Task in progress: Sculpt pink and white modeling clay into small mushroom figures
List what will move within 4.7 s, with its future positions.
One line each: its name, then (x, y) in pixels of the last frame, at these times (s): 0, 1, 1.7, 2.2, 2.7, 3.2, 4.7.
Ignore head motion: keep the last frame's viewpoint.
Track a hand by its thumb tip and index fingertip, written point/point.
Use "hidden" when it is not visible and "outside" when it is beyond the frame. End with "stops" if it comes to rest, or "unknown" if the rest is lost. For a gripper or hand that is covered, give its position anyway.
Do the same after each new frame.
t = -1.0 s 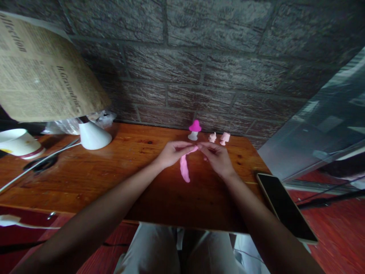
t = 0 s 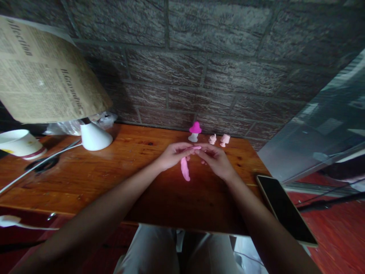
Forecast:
long strip of pink clay: (184, 163) (190, 169) (189, 167) (186, 170) (183, 170) stops
left hand: (197, 151)/(199, 150) (199, 155)/(200, 157) (198, 156)/(202, 157) stops

